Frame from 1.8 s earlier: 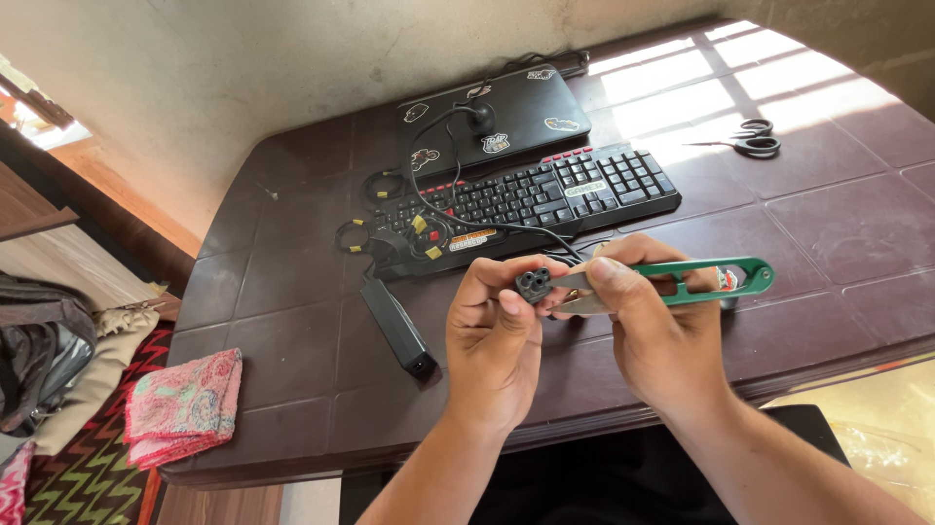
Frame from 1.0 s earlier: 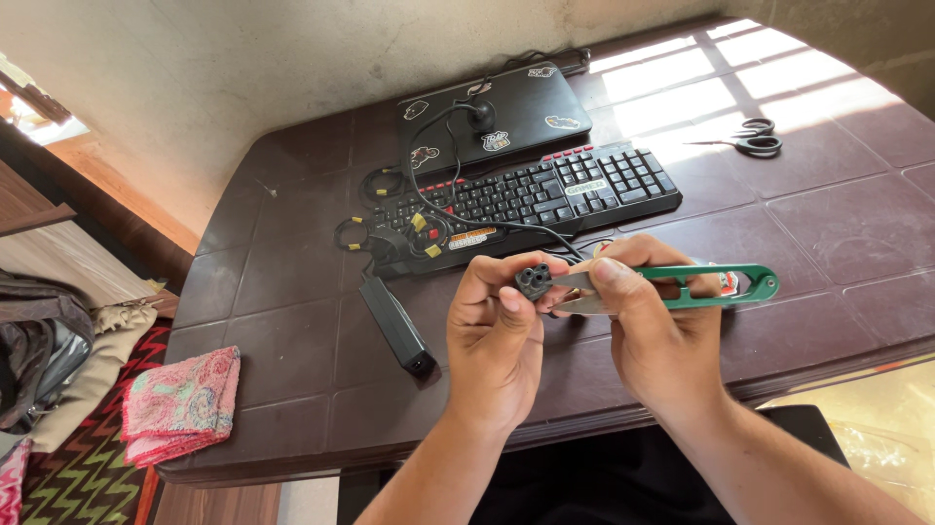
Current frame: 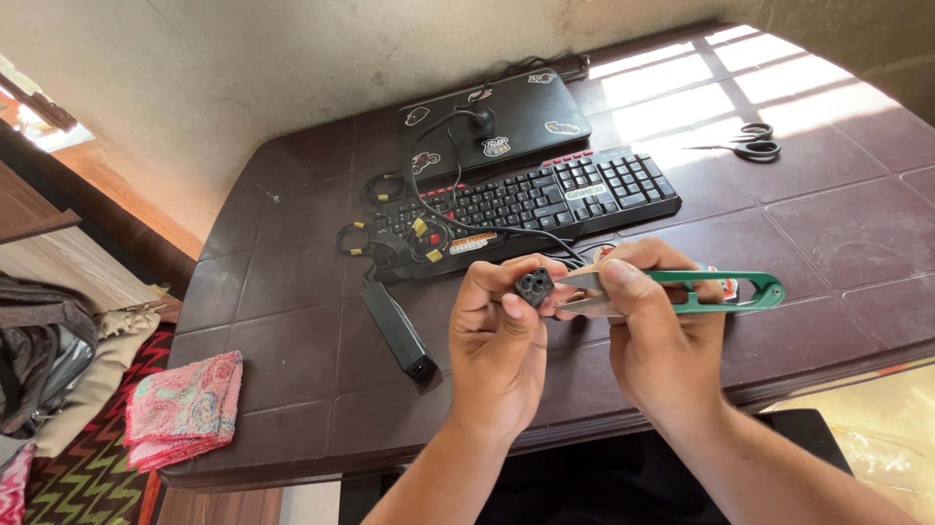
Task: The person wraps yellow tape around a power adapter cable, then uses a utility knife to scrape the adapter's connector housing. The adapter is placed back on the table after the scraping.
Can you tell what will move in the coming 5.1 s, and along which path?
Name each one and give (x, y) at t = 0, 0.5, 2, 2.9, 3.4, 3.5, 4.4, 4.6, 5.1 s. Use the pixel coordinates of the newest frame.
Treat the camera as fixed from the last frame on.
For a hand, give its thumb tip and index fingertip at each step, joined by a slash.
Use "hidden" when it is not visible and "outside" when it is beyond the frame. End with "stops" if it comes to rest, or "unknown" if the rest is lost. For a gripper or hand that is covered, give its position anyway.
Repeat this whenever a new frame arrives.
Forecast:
left hand: (516, 302)/(529, 281) (517, 302)/(530, 281) (515, 301)/(531, 279) (519, 296)/(536, 272) (519, 299)/(523, 272) (521, 300)/(525, 273) (542, 305)/(542, 255) (556, 309)/(546, 259) (550, 312)/(540, 261)
right hand: (616, 272)/(600, 283) (609, 268)/(595, 280) (606, 266)/(592, 282) (614, 265)/(599, 269) (612, 270)/(597, 280) (615, 267)/(599, 278) (623, 264)/(599, 270) (623, 263)/(596, 261) (618, 262)/(588, 260)

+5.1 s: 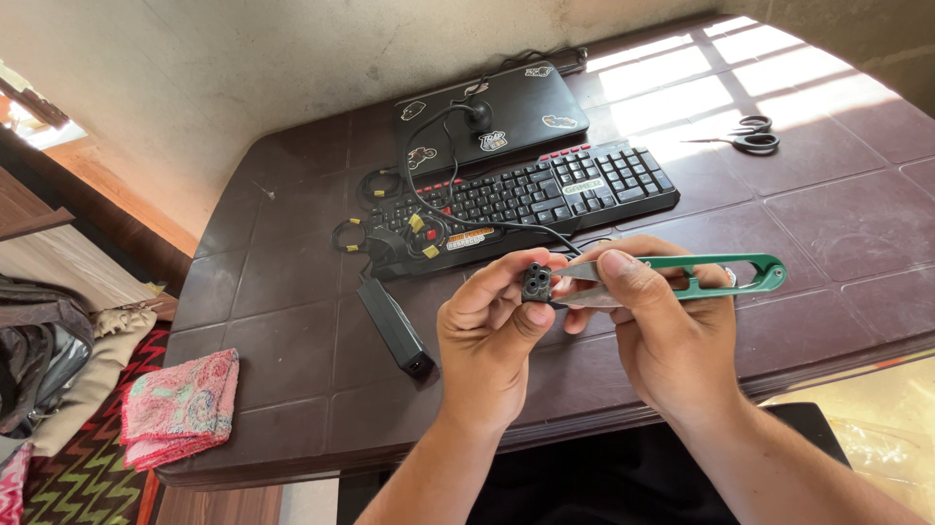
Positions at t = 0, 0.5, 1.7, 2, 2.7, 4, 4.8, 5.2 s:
black power cable with three-hole connector: (536, 284) (540, 286) (553, 292) (553, 289) (547, 292) (553, 295) stops
green thread snips: (669, 279) (673, 282) (696, 289) (692, 288) (688, 293) (693, 296) (696, 294) (698, 291)
left hand: (549, 309)/(538, 257) (553, 311)/(544, 260) (570, 315)/(550, 263) (568, 315)/(550, 261) (562, 317)/(544, 262) (570, 324)/(546, 269) (576, 319)/(552, 264) (578, 324)/(558, 262)
right hand: (618, 257)/(587, 256) (616, 263)/(591, 258) (634, 271)/(610, 262) (637, 269)/(610, 260) (628, 275)/(603, 270) (631, 278)/(603, 272) stops

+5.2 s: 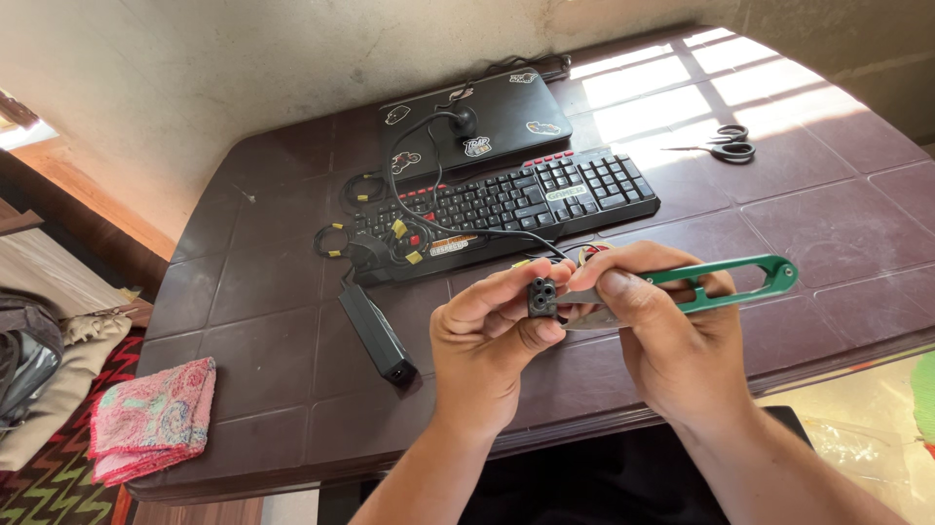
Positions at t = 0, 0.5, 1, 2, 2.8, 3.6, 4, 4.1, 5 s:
green thread snips: (678, 292) (667, 291) (668, 286) (664, 293) (657, 284) (667, 279) (669, 284) (669, 287) (668, 296)
left hand: (561, 325)/(542, 264) (552, 326)/(531, 268) (553, 329)/(530, 268) (550, 330)/(526, 271) (551, 337)/(536, 277) (547, 320)/(538, 252) (546, 321)/(529, 259) (546, 321)/(529, 262) (544, 322)/(521, 264)
right hand: (615, 280)/(591, 279) (607, 282)/(584, 277) (615, 278)/(588, 274) (606, 283)/(580, 279) (602, 295)/(577, 300) (618, 266)/(591, 260) (612, 273)/(585, 266) stops

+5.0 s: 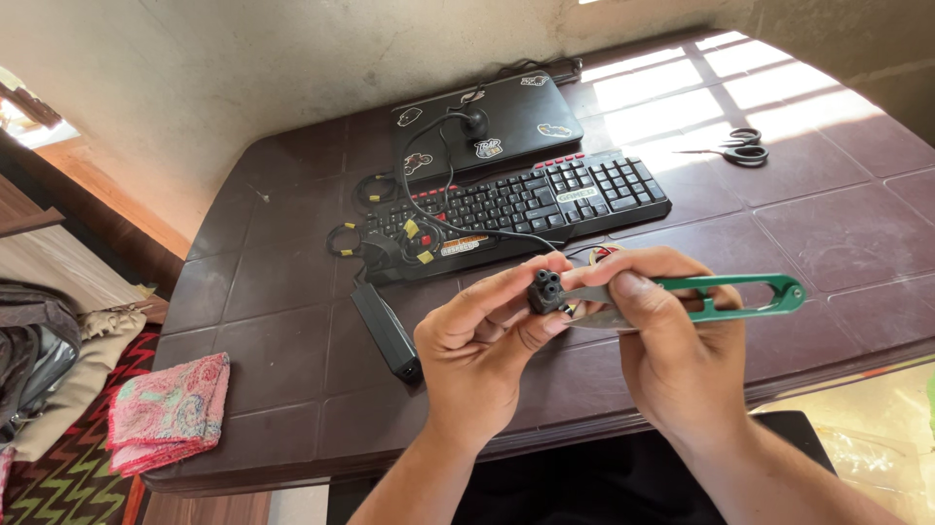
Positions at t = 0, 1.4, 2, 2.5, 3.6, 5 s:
left hand: (557, 323)/(535, 264) (566, 335)/(548, 279) (555, 325)/(527, 295) (554, 325)/(534, 300) (552, 328)/(530, 296) (554, 318)/(531, 292)
right hand: (629, 280)/(601, 275) (618, 286)/(602, 275) (614, 286)/(602, 273) (608, 294)/(592, 282) (615, 299)/(595, 287) (610, 289)/(596, 276)

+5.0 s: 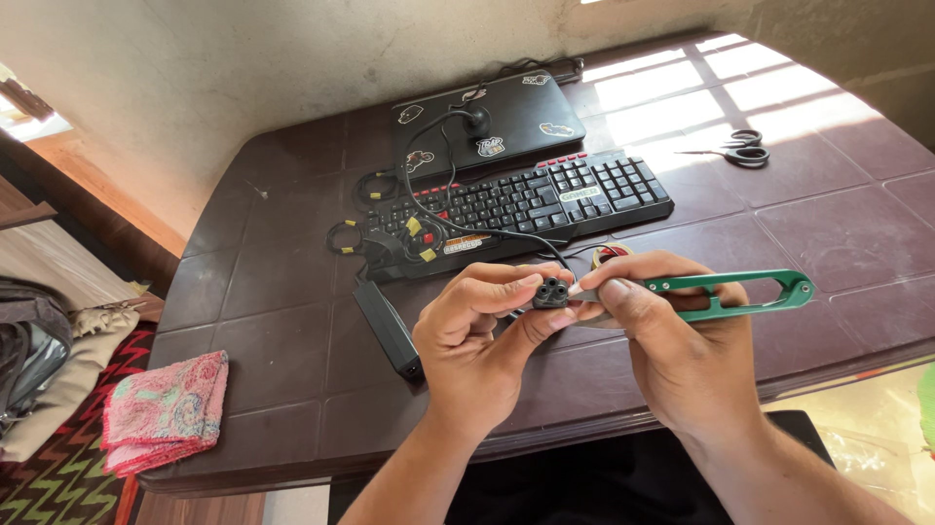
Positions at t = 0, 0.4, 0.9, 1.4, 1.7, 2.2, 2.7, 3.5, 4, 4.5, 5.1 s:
black power cable with three-hole connector: (551, 295) (551, 291) (550, 292) (551, 278) (560, 276) (567, 288) (554, 278) (567, 286) (566, 286) (558, 272) (566, 273)
green thread snips: (692, 298) (688, 296) (686, 296) (686, 294) (698, 290) (705, 292) (703, 297) (705, 304) stops
left hand: (562, 317)/(540, 291) (564, 315)/(540, 288) (562, 313)/(539, 289) (559, 305)/(540, 266) (555, 304)/(547, 265) (565, 311)/(554, 283) (557, 303)/(539, 279) (568, 309)/(552, 264) (567, 308)/(552, 265) (565, 298)/(552, 249) (565, 298)/(558, 244)
right hand: (617, 288)/(603, 275) (615, 286)/(600, 276) (615, 286)/(600, 275) (616, 283)/(601, 271) (626, 275)/(608, 266) (630, 277)/(613, 264) (630, 284)/(610, 274) (624, 281)/(607, 270) (622, 285)/(606, 270) (606, 280)/(600, 260) (604, 275)/(600, 257)

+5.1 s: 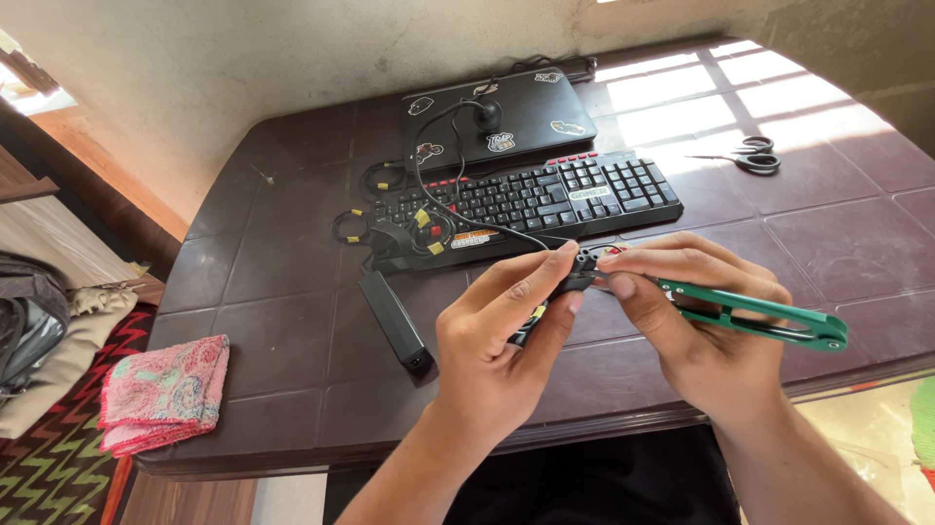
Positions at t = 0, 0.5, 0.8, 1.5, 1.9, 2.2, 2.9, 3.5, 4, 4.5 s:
green thread snips: (717, 309) (722, 314) (716, 316) (715, 325) (720, 315) (739, 312) (716, 298) (708, 288) (703, 293) (696, 298)
left hand: (577, 297)/(574, 242) (578, 298)/(570, 242) (578, 298)/(570, 242) (575, 300)/(567, 249) (575, 304)/(567, 252) (579, 303)/(568, 252) (578, 304)/(565, 254) (576, 296)/(554, 267) stops
right hand: (617, 275)/(614, 256) (624, 270)/(624, 250) (617, 273)/(614, 252) (615, 281)/(614, 261) (614, 283)/(611, 264) (633, 288)/(626, 269) (629, 281)/(620, 267) (637, 269)/(621, 257) stops

